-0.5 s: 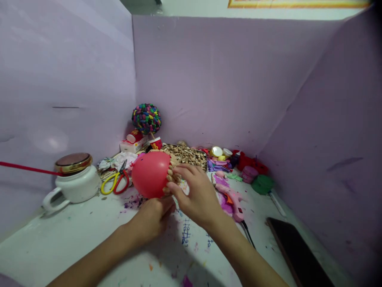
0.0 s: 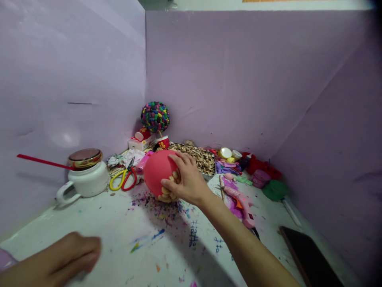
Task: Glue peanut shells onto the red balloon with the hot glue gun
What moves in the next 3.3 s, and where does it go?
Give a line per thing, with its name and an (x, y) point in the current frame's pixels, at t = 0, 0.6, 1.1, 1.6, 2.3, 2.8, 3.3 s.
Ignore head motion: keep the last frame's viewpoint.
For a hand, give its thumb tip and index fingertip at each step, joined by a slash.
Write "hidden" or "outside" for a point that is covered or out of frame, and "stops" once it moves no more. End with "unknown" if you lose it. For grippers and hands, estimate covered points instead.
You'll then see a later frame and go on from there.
red balloon partly covered with peanut shells: (162, 175) (176, 180) (183, 183) (184, 183) (187, 184) stops
right hand: (164, 182)/(168, 157) (187, 194)/(190, 165) (203, 191)/(204, 170) (204, 192)/(205, 172) (208, 194)/(210, 176) stops

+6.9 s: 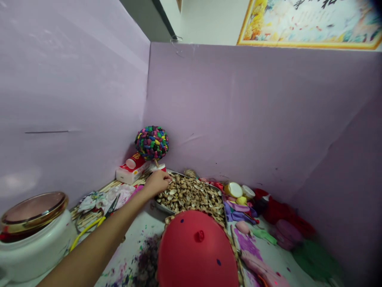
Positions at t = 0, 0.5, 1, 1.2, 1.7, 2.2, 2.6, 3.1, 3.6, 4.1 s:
red balloon partly covered with peanut shells: hidden hidden (184, 268) outside outside stops
left hand: (170, 182)/(172, 183) (173, 178)/(169, 179) (190, 247)/(181, 235) outside outside outside outside outside outside outside

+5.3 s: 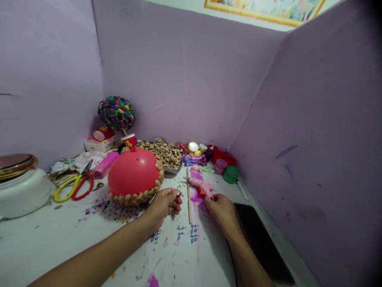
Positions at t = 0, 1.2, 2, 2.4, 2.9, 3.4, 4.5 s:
peanut shell: (179, 191) (172, 187) stops
left hand: (177, 190)/(180, 196) (171, 185)/(173, 189) stops
right hand: (206, 198)/(209, 203) (199, 201)/(196, 198) (199, 201)/(197, 200) (199, 202)/(196, 199) (199, 201)/(196, 198) stops

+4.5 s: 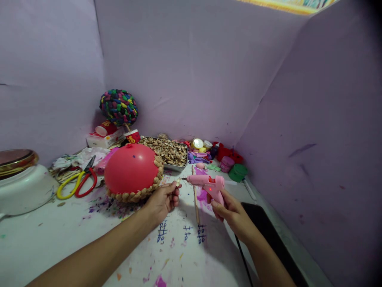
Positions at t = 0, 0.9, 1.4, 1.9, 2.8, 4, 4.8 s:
pink hot glue gun: (211, 187) (200, 185) (191, 178) (190, 181) (189, 181) (191, 180) (210, 179)
peanut shell: (178, 184) (171, 180) (162, 172) (162, 172) (163, 172) stops
left hand: (176, 183)/(180, 186) (173, 182)/(171, 183) (163, 175)/(161, 176) unknown
right hand: (210, 201)/(208, 199) (201, 199)/(200, 200) (190, 191)/(187, 192) (190, 195)/(190, 197) (189, 196)/(189, 196) (190, 196)/(191, 196) (204, 189)/(206, 190)

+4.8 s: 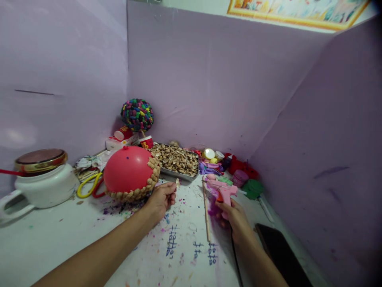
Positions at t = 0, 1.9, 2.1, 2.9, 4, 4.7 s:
red balloon partly covered with peanut shells: (131, 174) (154, 187) (155, 189) stops
pink hot glue gun: (224, 193) (223, 202) stops
peanut shell: (177, 183) hidden hidden (152, 181) (155, 180) (156, 182)
right hand: (217, 203)/(219, 204) (166, 194)/(180, 165) (162, 199)/(176, 168) (161, 204)/(174, 169) (160, 204)/(173, 170) (164, 202)/(175, 169)

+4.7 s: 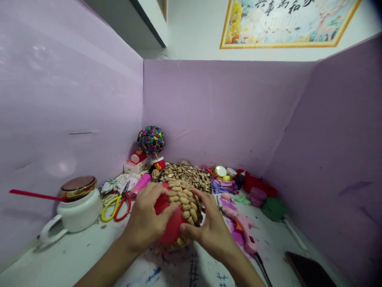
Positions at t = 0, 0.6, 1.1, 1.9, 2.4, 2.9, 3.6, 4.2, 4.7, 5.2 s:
red balloon partly covered with peanut shells: (173, 213) (174, 214) (173, 214) (176, 211) (175, 209) (148, 199) (150, 193) stops
left hand: (172, 202)/(170, 199) (172, 204)/(171, 196) (173, 203)/(170, 195) (171, 215)/(178, 212) unknown
right hand: (184, 225)/(191, 191) (186, 227)/(192, 191) (186, 229)/(190, 193) (188, 222)/(194, 191) (186, 220)/(196, 189) (163, 207)/(173, 181) (207, 170)/(203, 172) (213, 169)/(214, 178) (205, 177)/(203, 177) (211, 169)/(213, 179)

